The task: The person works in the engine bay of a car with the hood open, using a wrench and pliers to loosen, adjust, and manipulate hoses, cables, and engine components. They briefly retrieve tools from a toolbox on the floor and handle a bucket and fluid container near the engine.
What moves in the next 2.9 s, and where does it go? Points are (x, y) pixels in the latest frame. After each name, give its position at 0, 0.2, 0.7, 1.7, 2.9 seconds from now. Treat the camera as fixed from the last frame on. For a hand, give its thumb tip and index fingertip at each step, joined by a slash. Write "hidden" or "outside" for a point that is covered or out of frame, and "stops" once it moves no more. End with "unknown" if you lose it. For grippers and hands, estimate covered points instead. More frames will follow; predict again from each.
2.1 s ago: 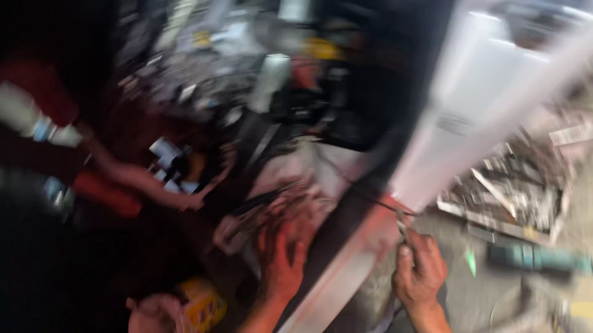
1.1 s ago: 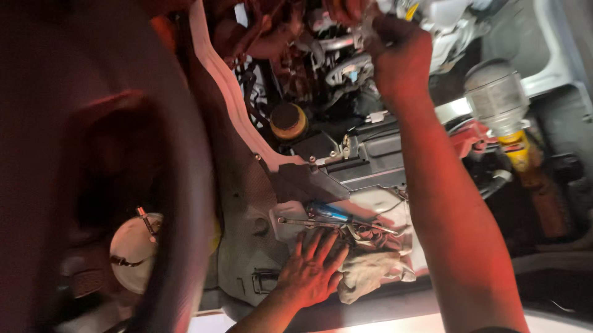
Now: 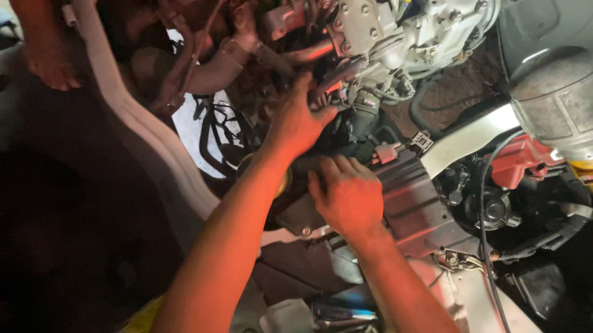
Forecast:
left hand: (332, 110)/(309, 74) (325, 105)/(313, 89) (317, 93)/(316, 77) (308, 138)/(302, 113) (334, 94)/(318, 87)

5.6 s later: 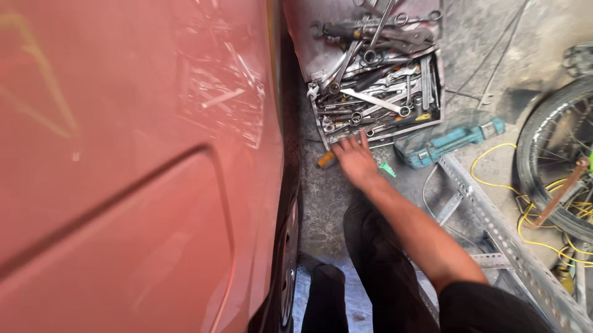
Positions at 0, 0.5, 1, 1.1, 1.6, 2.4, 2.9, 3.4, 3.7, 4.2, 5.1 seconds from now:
orange-handled pliers: (328, 158) (368, 269) outside outside outside outside outside outside outside outside outside
right hand: (341, 155)/(332, 144) (359, 287)/(365, 258) outside outside outside outside outside outside outside outside outside

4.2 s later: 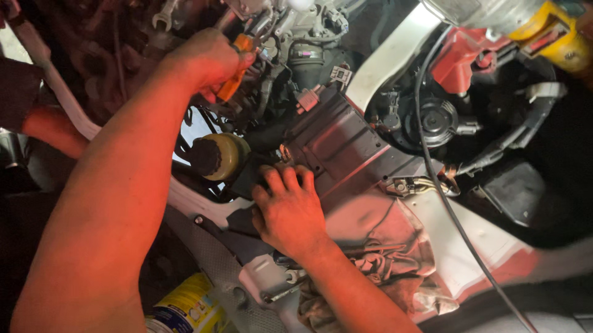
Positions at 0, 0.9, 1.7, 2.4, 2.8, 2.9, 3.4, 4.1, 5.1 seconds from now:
orange-handled pliers: (242, 50) (273, 157) (238, 59) (243, 54) (245, 54) (242, 53) (243, 60) (235, 60) (240, 56)
left hand: (255, 58)/(235, 71) (269, 183)/(274, 151) (232, 82)/(242, 71) (253, 69)/(246, 64) (255, 70)/(231, 66) (249, 70)/(236, 71) (250, 76)/(239, 69) (240, 78)/(233, 77) (244, 69)/(231, 64)
right hand: (257, 215)/(257, 189) (251, 208)/(273, 143) (257, 209)/(248, 175) (258, 211)/(248, 177) stops

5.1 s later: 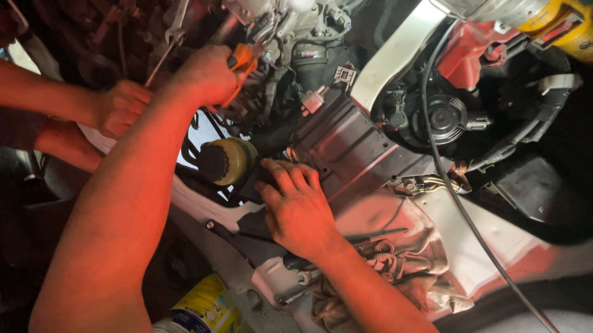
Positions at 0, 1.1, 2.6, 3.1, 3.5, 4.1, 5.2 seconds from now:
orange-handled pliers: (243, 58) (241, 76) (295, 251) (303, 255) (260, 126) (251, 61) (249, 119)
left hand: (247, 72)/(234, 67) (247, 91)/(245, 86) (299, 256)/(279, 248) (310, 262)/(291, 251) (256, 156)/(260, 158) (254, 74)/(252, 69) (246, 142)/(232, 136)
right hand: (270, 212)/(258, 183) (269, 214)/(257, 185) (290, 169)/(284, 141) (296, 161)/(285, 151) (296, 163)/(291, 156) (291, 180)/(289, 168) (294, 171)/(295, 154)

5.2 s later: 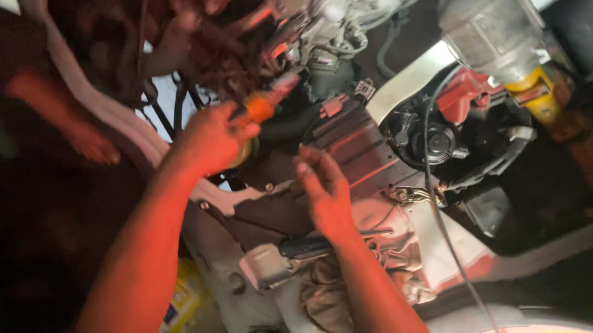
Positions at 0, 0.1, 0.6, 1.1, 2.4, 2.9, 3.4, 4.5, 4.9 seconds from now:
orange-handled pliers: (259, 107) (270, 143) (324, 325) (329, 319) stops
blue-handled screwdriver: (315, 244) (315, 244) (315, 244) hidden hidden hidden hidden hidden (365, 133)
left hand: (253, 129)/(239, 120) (265, 164)/(251, 151) outside/(303, 331) (309, 257)/(308, 233) unknown
right hand: (302, 164)/(300, 149) (325, 159)/(315, 147) (458, 138)/(437, 130) (332, 201)/(328, 183) (451, 292)/(447, 294) (448, 271)/(458, 269) (427, 291)/(431, 288) (399, 288)/(389, 274) (359, 153)/(357, 147)

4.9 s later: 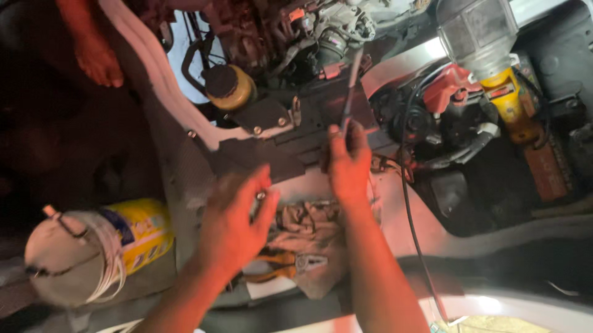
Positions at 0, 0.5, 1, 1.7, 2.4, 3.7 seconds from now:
blue-handled screwdriver: (347, 116) (336, 123) (374, 36) (375, 3) (338, 9) (384, 56)
short dark rubber hose: hidden hidden (315, 10) (317, 10) (311, 13) (234, 31)
left hand: (273, 191)/(265, 167) (305, 23)/outside (308, 22)/(299, 10) (312, 20)/(305, 7) (310, 20)/(301, 13) (252, 55)/(251, 47)
right hand: (337, 129)/(337, 127) (331, 146)/(339, 145) (377, 63)/(383, 47) (384, 18)/(381, 1) (342, 21)/(353, 17) (370, 79)/(383, 80)

